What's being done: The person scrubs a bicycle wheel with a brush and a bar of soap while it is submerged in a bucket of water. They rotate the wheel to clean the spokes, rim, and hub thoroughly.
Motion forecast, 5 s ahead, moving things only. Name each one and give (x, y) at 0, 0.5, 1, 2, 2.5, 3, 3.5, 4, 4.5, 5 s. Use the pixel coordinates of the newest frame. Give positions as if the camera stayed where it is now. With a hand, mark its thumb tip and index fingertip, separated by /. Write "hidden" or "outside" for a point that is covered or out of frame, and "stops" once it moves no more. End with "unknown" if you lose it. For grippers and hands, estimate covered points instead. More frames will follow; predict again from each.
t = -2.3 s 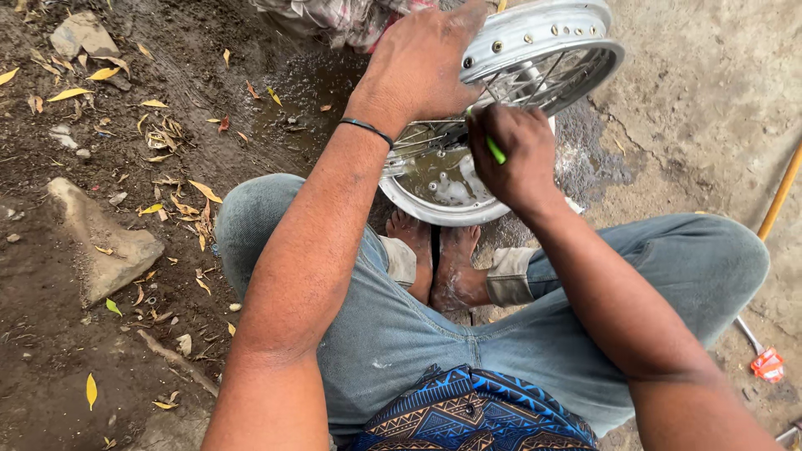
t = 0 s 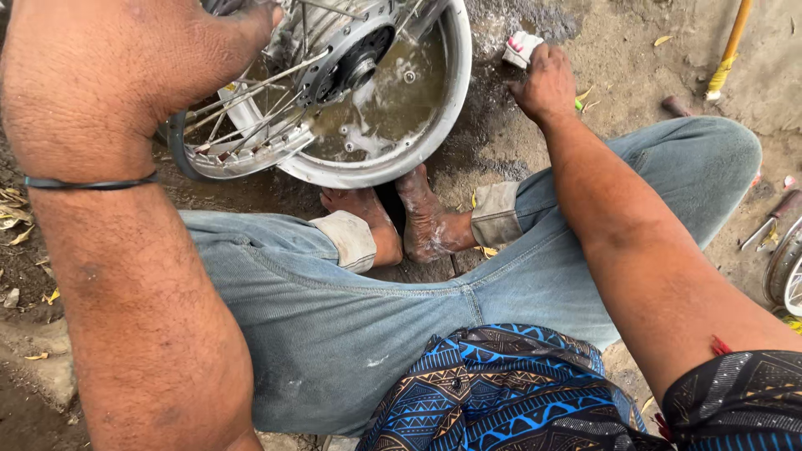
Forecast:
silver spoked wheel: hidden (326, 31) (317, 47) (321, 61) (317, 57) (332, 56) (324, 58) (328, 62) (326, 63) (336, 40)
green-handled toothbrush: (519, 49) (531, 29) (494, 29) (343, 29) (342, 16) (371, 2) (330, 33) (337, 33) (383, 0) (334, 21)
right hand: (514, 83)/(536, 62) (508, 56)/(539, 53) (496, 86)/(526, 90) (363, 3)/(367, 17) (375, 7)/(367, 2) (384, 1)/(380, 1) (373, 21)/(365, 20) (379, 13)/(374, 17) outside/(391, 6) (371, 14)/(371, 0)

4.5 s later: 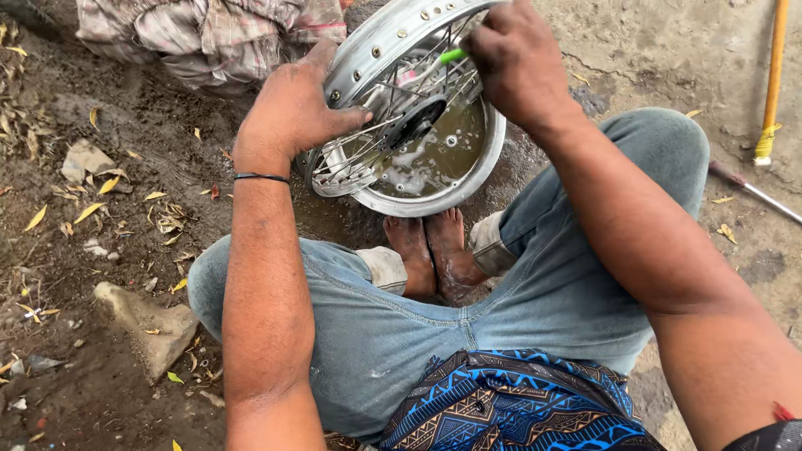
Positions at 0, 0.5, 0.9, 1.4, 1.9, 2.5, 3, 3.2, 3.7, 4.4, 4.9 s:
silver spoked wheel: (407, 95) (415, 80) (409, 89) (405, 89) (403, 90) (410, 91) (413, 91) (405, 88) stops
green-handled toothbrush: (449, 58) (415, 69) (440, 58) (414, 76) (408, 83) (420, 64) (440, 68) (412, 81) (423, 72) (405, 77) (399, 83)
right hand: (451, 56)/(454, 61) (440, 64)/(440, 56) (447, 55)/(450, 59) (443, 62)/(446, 70) (443, 73)/(440, 74) (464, 59)/(464, 63) (448, 64)/(442, 67) (438, 65)/(427, 69) (457, 64)/(437, 68) (441, 67)/(436, 68) (450, 73)/(439, 72)

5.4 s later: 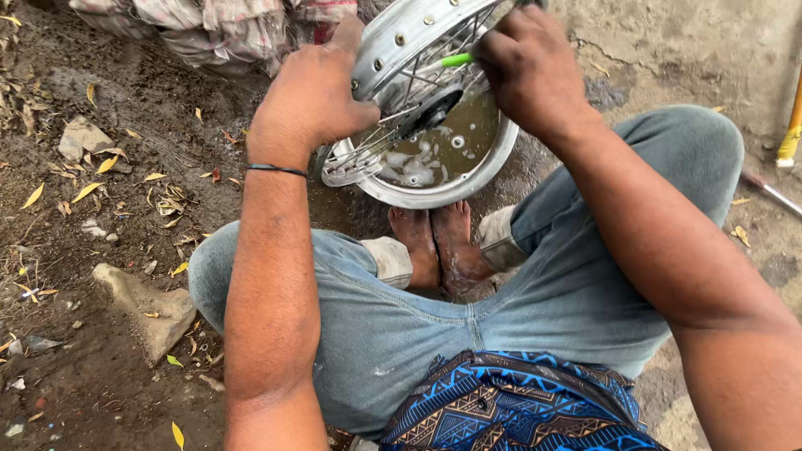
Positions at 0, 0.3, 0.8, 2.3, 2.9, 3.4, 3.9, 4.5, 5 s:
silver spoked wheel: (420, 83) (424, 85) (420, 80) (408, 78) (413, 80) (405, 77) (408, 73) (394, 68) (398, 67)
green-handled toothbrush: (454, 60) (458, 60) (449, 53) (444, 56) (421, 68) (465, 48) (389, 121) hidden hidden
left hand: (362, 103)/(348, 25) (362, 103)/(350, 25) (363, 103)/(349, 30) (385, 95)/(361, 25) (377, 95)/(362, 38) (372, 86)/(353, 34) (364, 78)/(347, 30) (364, 84)/(357, 31) (370, 88)/(360, 32)
right hand: (466, 56)/(468, 59) (469, 55)/(464, 60) (486, 47)/(487, 51) (461, 50)/(459, 55) (467, 46)/(465, 49) (495, 55)/(503, 55) (414, 140)/(404, 128) (391, 114)/(395, 111) (399, 114)/(406, 116)

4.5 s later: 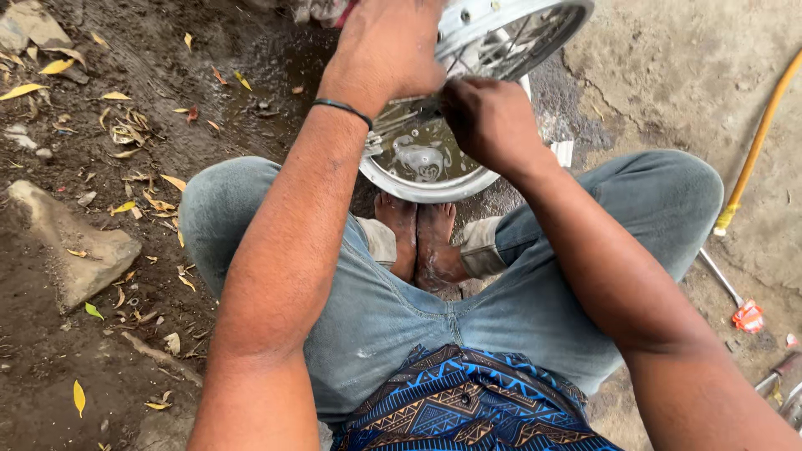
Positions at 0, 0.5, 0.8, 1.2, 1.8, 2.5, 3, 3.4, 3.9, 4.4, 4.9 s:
green-handled toothbrush: hidden hidden hidden (460, 88) (461, 93) (469, 97) (475, 100) (465, 93) (451, 84) (456, 90) (462, 117)
left hand: (429, 65)/(441, 12) (434, 71)/(446, 14) (437, 69)/(447, 18) (434, 67)/(448, 14) (432, 65)/(451, 6) (433, 66)/outside (431, 67)/outside (437, 72)/(453, 1) (439, 69)/(452, 19) (436, 68)/(449, 13) (424, 65)/(435, 23)
right hand: (453, 103)/(457, 101) (459, 105)/(466, 108) (453, 102)/(468, 111) (458, 100)/(459, 103) (451, 102)/(468, 114) (457, 104)/(468, 112) (458, 100)/(468, 103) (458, 104)/(465, 116) (473, 110)/(473, 114) (469, 106)/(475, 114) (462, 118)/(468, 120)

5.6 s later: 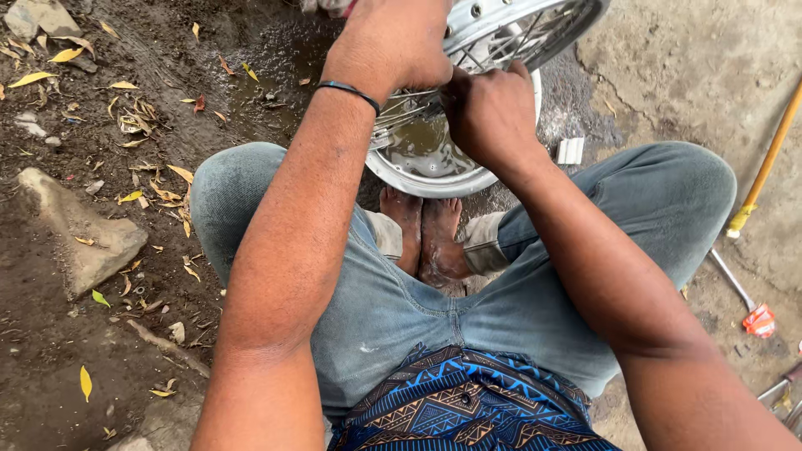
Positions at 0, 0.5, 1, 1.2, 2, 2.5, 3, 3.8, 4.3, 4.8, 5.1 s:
green-handled toothbrush: hidden hidden (475, 100) (456, 91) (466, 94) (472, 97) (550, 67) (498, 58) (524, 46) (478, 64) (497, 57)
left hand: (434, 64)/(442, 24) (431, 63)/(448, 8) (431, 64)/(450, 1) (432, 61)/outside (432, 62)/outside (427, 62)/(443, 0) (430, 68)/outside (435, 71)/outside (433, 70)/outside (432, 70)/outside (429, 69)/outside
right hand: (460, 99)/(466, 106) (455, 97)/(461, 100) (460, 98)/(467, 103) (456, 98)/(460, 102) (457, 92)/(467, 98) (466, 95)/(474, 95) (587, 67)/(590, 63) (512, 55)/(516, 51) (515, 42)/(516, 51) (499, 44)/(494, 63) (502, 47)/(499, 63)

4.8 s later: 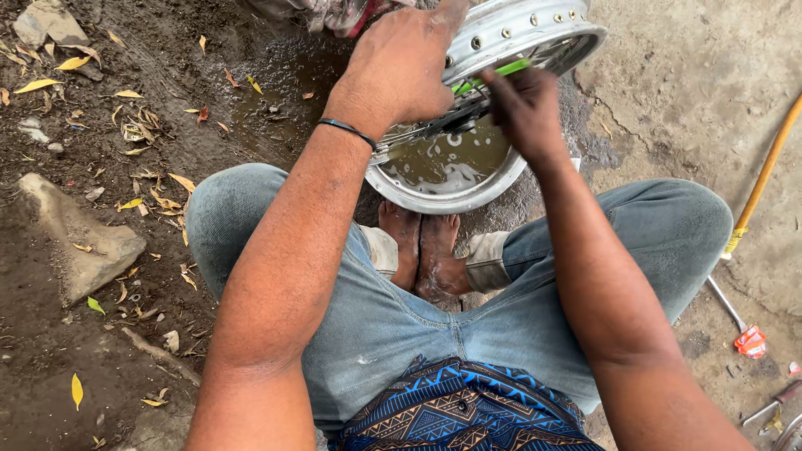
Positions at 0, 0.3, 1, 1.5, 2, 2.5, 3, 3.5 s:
silver spoked wheel: (470, 80) (472, 81) (465, 80) (467, 83) (480, 86) (486, 86) stops
green-handled toothbrush: (482, 79) (501, 73) (499, 77) (517, 78) (548, 83) (540, 70) (553, 65) (513, 79)
right hand: (503, 60)/(498, 79) (506, 63)/(503, 78) (504, 67)/(503, 89) (539, 60)/(528, 69) (590, 71)/(568, 76) (547, 57)/(545, 82) (560, 57)/(546, 67) (551, 60)/(539, 68)

